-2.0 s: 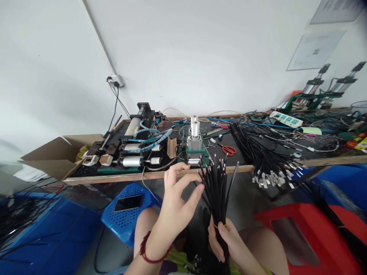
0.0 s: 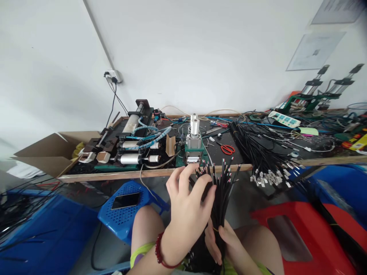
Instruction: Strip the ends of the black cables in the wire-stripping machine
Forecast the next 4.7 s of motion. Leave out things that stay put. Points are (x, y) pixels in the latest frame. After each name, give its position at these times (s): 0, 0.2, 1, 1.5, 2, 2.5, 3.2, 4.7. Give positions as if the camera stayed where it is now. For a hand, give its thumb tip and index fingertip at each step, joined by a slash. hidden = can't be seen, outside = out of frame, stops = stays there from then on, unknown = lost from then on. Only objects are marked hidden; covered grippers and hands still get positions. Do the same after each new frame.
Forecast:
bundle of black cables: (218, 215) (220, 215) (218, 211) (216, 205) (214, 205) (211, 204) (206, 206) (205, 212)
left hand: (206, 183)/(211, 181) (206, 183)/(217, 179) (188, 186)/(200, 185) (176, 208)/(185, 205) (183, 205)/(191, 206) (179, 208)/(199, 204) (175, 199)/(184, 201) (183, 201)/(187, 206)
right hand: (218, 223)/(209, 236) (220, 224)/(213, 238) (211, 216)/(211, 225) (227, 207)/(220, 203) (223, 207)/(219, 204) (219, 207)/(216, 204) (216, 209)/(212, 206) (211, 216)/(210, 217)

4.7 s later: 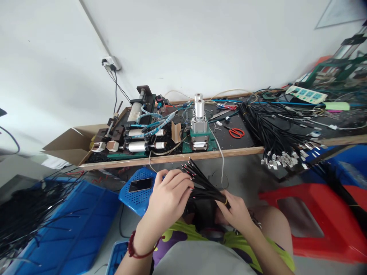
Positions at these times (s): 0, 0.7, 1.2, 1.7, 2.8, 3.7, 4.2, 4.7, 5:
bundle of black cables: (212, 194) (202, 195) (202, 193) (207, 188) (211, 198) (215, 199) (215, 201) stops
left hand: (189, 184)/(194, 188) (177, 180)/(184, 182) (171, 176)/(176, 179) (151, 182)/(154, 169) (187, 172)/(176, 160) (201, 177)/(206, 170) (204, 178)/(213, 178) (212, 182)/(213, 183) (212, 184)/(212, 187)
right hand: (218, 197)/(217, 198) (207, 198)/(207, 201) (205, 198)/(208, 203) (204, 193)/(206, 205) (209, 201)/(207, 216) (210, 206)/(205, 214) (212, 208)/(206, 213) stops

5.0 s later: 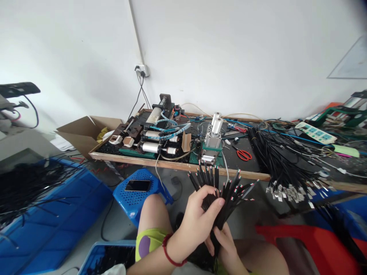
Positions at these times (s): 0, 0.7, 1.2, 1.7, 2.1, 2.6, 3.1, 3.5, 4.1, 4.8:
bundle of black cables: (220, 219) (219, 224) (219, 221) (219, 222) (217, 222) (216, 218) (214, 206) (215, 205) (213, 208) (212, 208)
left hand: (221, 199)/(220, 201) (218, 193)/(215, 202) (214, 191)/(218, 188) (211, 187)/(209, 177) (209, 185)/(209, 186) (200, 177)/(201, 172) (198, 197)/(191, 190) (189, 181)/(193, 175) (201, 178)/(206, 181) (203, 184)/(203, 185)
right hand: (214, 227)/(203, 230) (213, 235)/(204, 237) (217, 232)/(207, 240) (216, 233)/(207, 239) (212, 233)/(203, 238) (207, 226)/(204, 229) (212, 213)/(209, 207) (213, 210)/(210, 212) (204, 212)/(204, 223) (202, 213)/(202, 223)

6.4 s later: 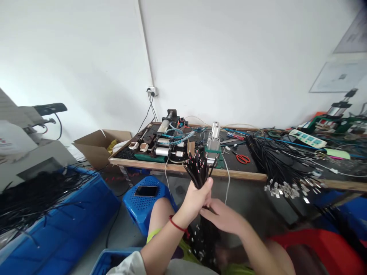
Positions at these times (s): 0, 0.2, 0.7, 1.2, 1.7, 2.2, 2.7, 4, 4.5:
bundle of black cables: (201, 191) (204, 200) (200, 219) (189, 200) (196, 209) (198, 187) (189, 180) stops
left hand: (213, 177)/(210, 192) (217, 179)/(217, 185) (209, 183)/(212, 195) (199, 178)/(194, 185) (205, 188)/(201, 197) (198, 177)/(200, 189) (189, 177)/(192, 179) (189, 174)/(195, 175) (189, 177)/(195, 178)
right hand: (202, 209)/(202, 209) (211, 188)/(204, 177) (199, 170)/(202, 182) (195, 172)/(194, 174) (208, 179)/(205, 181) (202, 168)/(206, 165) (197, 171)/(202, 169) (196, 174)/(194, 173) (196, 175)/(191, 171)

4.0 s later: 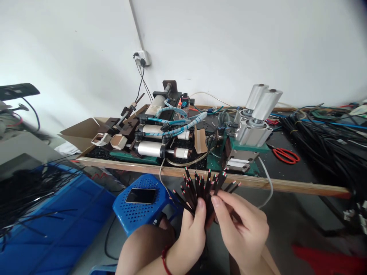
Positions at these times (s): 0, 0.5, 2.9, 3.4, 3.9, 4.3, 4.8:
bundle of black cables: (204, 206) (204, 210) (201, 192) (203, 191) (205, 190) (207, 189) (213, 193)
left hand: (201, 198)/(210, 190) (200, 200)/(210, 194) (217, 189)/(214, 195) unknown
right hand: (215, 198)/(211, 198) (214, 201)/(206, 196) (219, 194)/(218, 195) (225, 230)/(225, 229) (230, 213)/(228, 206) (222, 181)/(221, 193) (238, 172)/(232, 191)

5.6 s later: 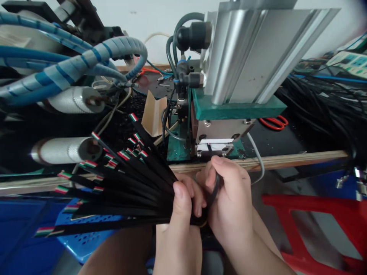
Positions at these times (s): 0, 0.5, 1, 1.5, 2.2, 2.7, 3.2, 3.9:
bundle of black cables: (156, 196) (155, 195) (157, 195) (166, 197) (162, 206) (153, 230) (140, 265) (171, 246)
left hand: (181, 177)/(193, 204) (181, 177)/(192, 202) (182, 174)/(191, 204) (177, 179)/(190, 208) (175, 188)/(188, 185) (172, 215)/(186, 229) (164, 255)/outside (206, 229)/(209, 258)
right hand: (210, 157)/(210, 190) (212, 155)/(212, 186) (210, 154)/(210, 184) (208, 157)/(207, 183) (193, 203)/(197, 229) (197, 209)/(204, 239) (168, 212)/(198, 243) (204, 164)/(209, 201)

